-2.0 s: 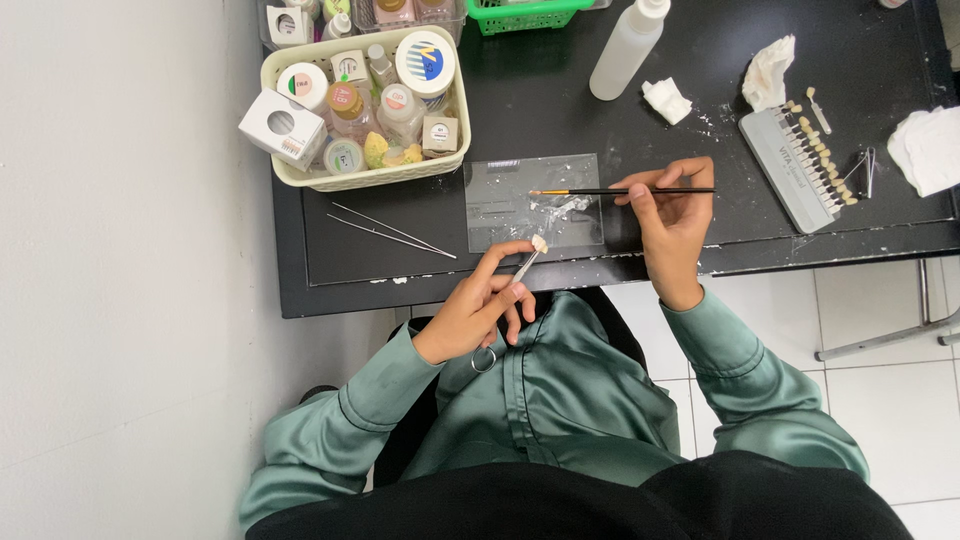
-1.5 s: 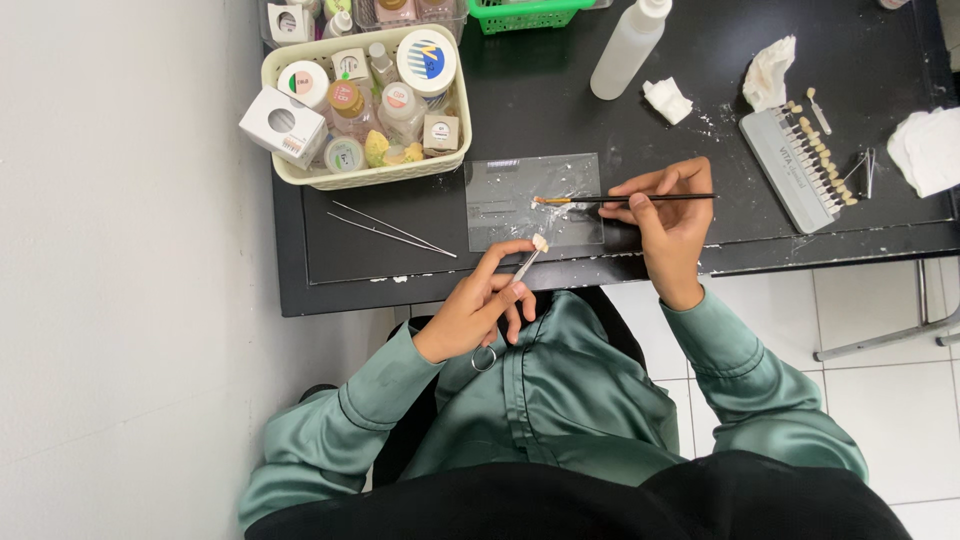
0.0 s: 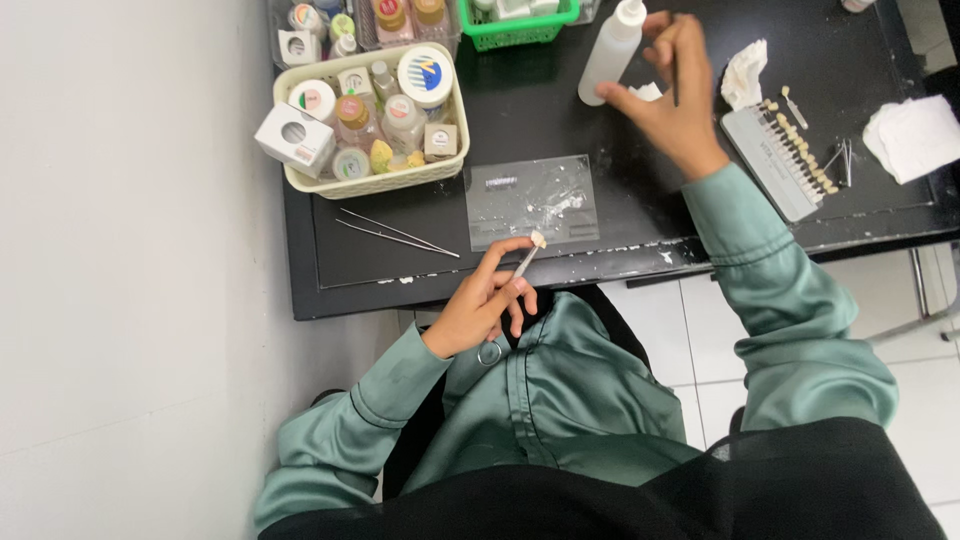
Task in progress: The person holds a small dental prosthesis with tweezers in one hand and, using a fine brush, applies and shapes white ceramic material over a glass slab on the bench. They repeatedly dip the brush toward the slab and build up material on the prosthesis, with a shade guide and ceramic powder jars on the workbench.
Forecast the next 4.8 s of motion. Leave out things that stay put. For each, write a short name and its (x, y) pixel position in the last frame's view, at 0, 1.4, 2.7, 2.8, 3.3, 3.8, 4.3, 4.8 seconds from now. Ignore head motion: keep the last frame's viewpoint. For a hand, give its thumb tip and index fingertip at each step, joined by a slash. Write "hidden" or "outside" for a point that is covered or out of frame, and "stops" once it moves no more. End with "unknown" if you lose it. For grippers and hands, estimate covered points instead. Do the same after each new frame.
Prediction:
fine black brush with gold ferrule: (672, 72) (568, 112) (600, 89) (626, 77) (639, 74) (634, 194) (611, 243) (611, 245)
white plastic squeeze bottle: (610, 54) (575, 108) (576, 105) (591, 89) (591, 75) stops
right hand: (591, 75)/(657, 39) (585, 136)/(580, 136) (580, 123)/(606, 119) (578, 113)/(626, 103) (569, 93)/(626, 74) (634, 192)/(639, 181) (597, 236)/(617, 238) (597, 240)/(615, 243)

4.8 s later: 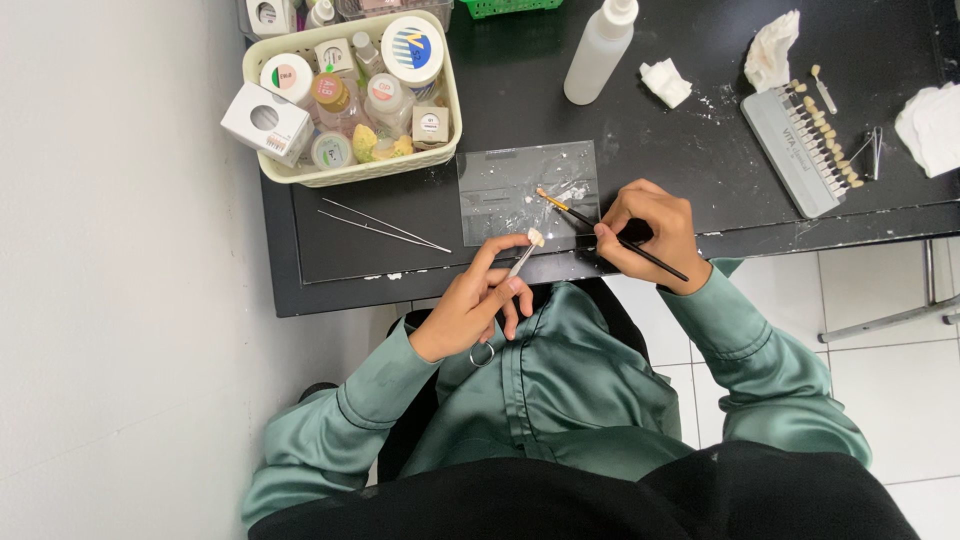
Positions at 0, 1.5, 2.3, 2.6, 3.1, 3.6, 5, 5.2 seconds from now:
fine black brush with gold ferrule: (614, 235) (615, 241) (650, 223) (650, 226) (639, 226) (641, 222) (665, 207) (667, 206)
right hand: (599, 229)/(618, 233) (604, 230)/(624, 237) (633, 192)/(657, 221) (633, 194)/(654, 224) (626, 193)/(648, 220) (626, 191)/(647, 224) (650, 179)/(675, 211) (655, 179)/(678, 209)

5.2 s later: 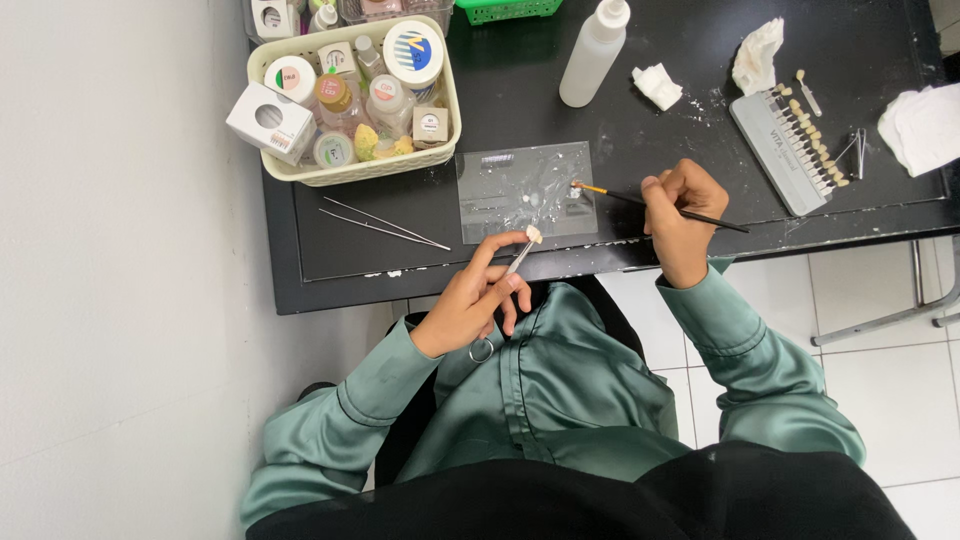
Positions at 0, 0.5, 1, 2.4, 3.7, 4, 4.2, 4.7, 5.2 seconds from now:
fine black brush with gold ferrule: (660, 207) (657, 213) (669, 200) (634, 221) (634, 218) (631, 222) (633, 223) (631, 220) (636, 211)
right hand: (648, 181)/(671, 210) (641, 190)/(670, 214) (658, 178)/(680, 203) (616, 197)/(650, 220) (625, 224)/(643, 215) (620, 227)/(637, 219) (620, 228)/(640, 218) (620, 224)/(640, 217) (625, 214)/(648, 207)

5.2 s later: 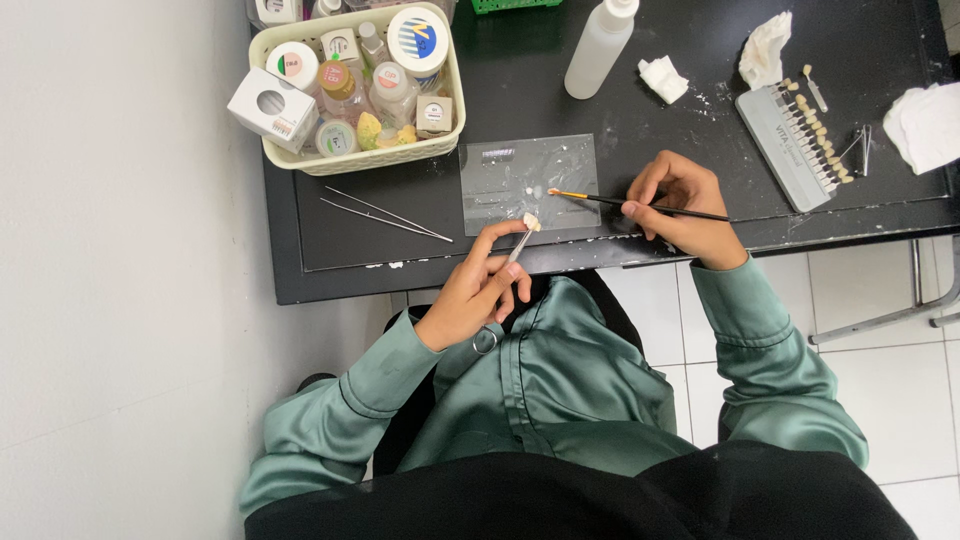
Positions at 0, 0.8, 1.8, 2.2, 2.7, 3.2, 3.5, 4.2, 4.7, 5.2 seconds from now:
right hand: (628, 208)/(651, 202) (637, 192)/(665, 192) (631, 198)/(658, 200) (631, 192)/(655, 196) (624, 200)/(650, 206) (626, 199)/(652, 204) (627, 199)/(653, 202) (618, 215)/(643, 213) (623, 218)/(647, 217) (623, 222)/(645, 220)

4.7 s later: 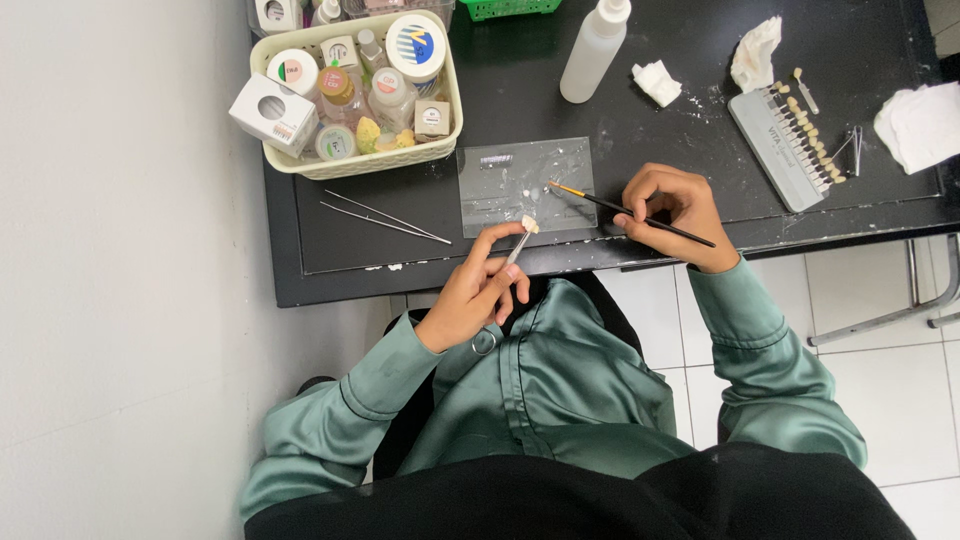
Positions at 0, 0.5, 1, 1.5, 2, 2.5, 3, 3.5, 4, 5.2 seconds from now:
fine black brush with gold ferrule: (631, 214) (628, 217) (628, 221) (629, 215) (630, 204) (640, 192) (638, 192) (636, 196) (646, 201) (621, 219)
right hand: (620, 220)/(643, 219) (620, 224)/(641, 222) (616, 228)/(638, 227) (617, 222)/(636, 222) (618, 205)/(636, 210) (633, 195)/(655, 187) (629, 196)/(651, 187) (627, 200)/(644, 195) (645, 196)/(666, 191) (632, 195)/(648, 208)

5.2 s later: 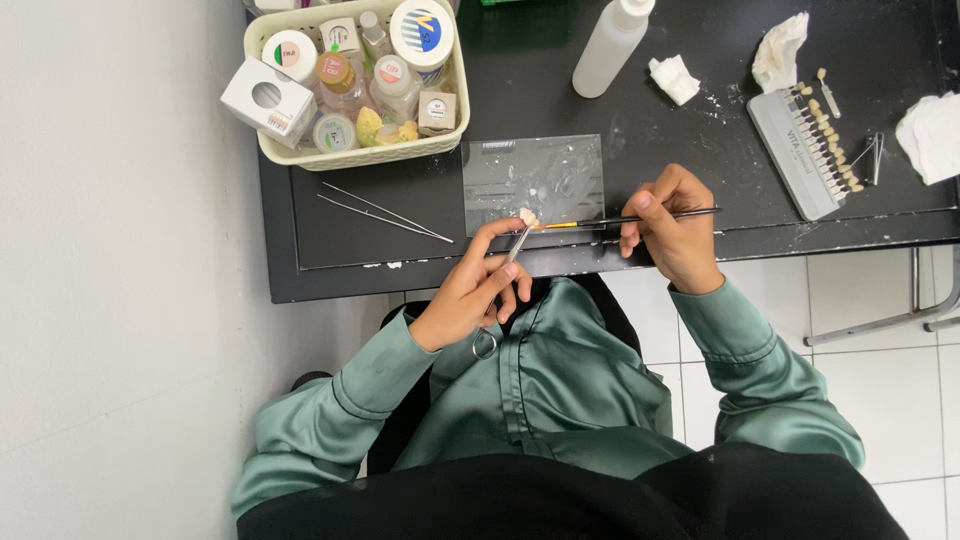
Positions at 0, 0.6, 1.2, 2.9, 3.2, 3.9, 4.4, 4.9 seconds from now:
right hand: (640, 195)/(656, 208) (651, 184)/(659, 206) (657, 180)/(662, 206) (660, 188)/(663, 210) (662, 186)/(664, 208) (662, 180)/(663, 206) (670, 179)/(669, 200) (627, 207)/(655, 211)

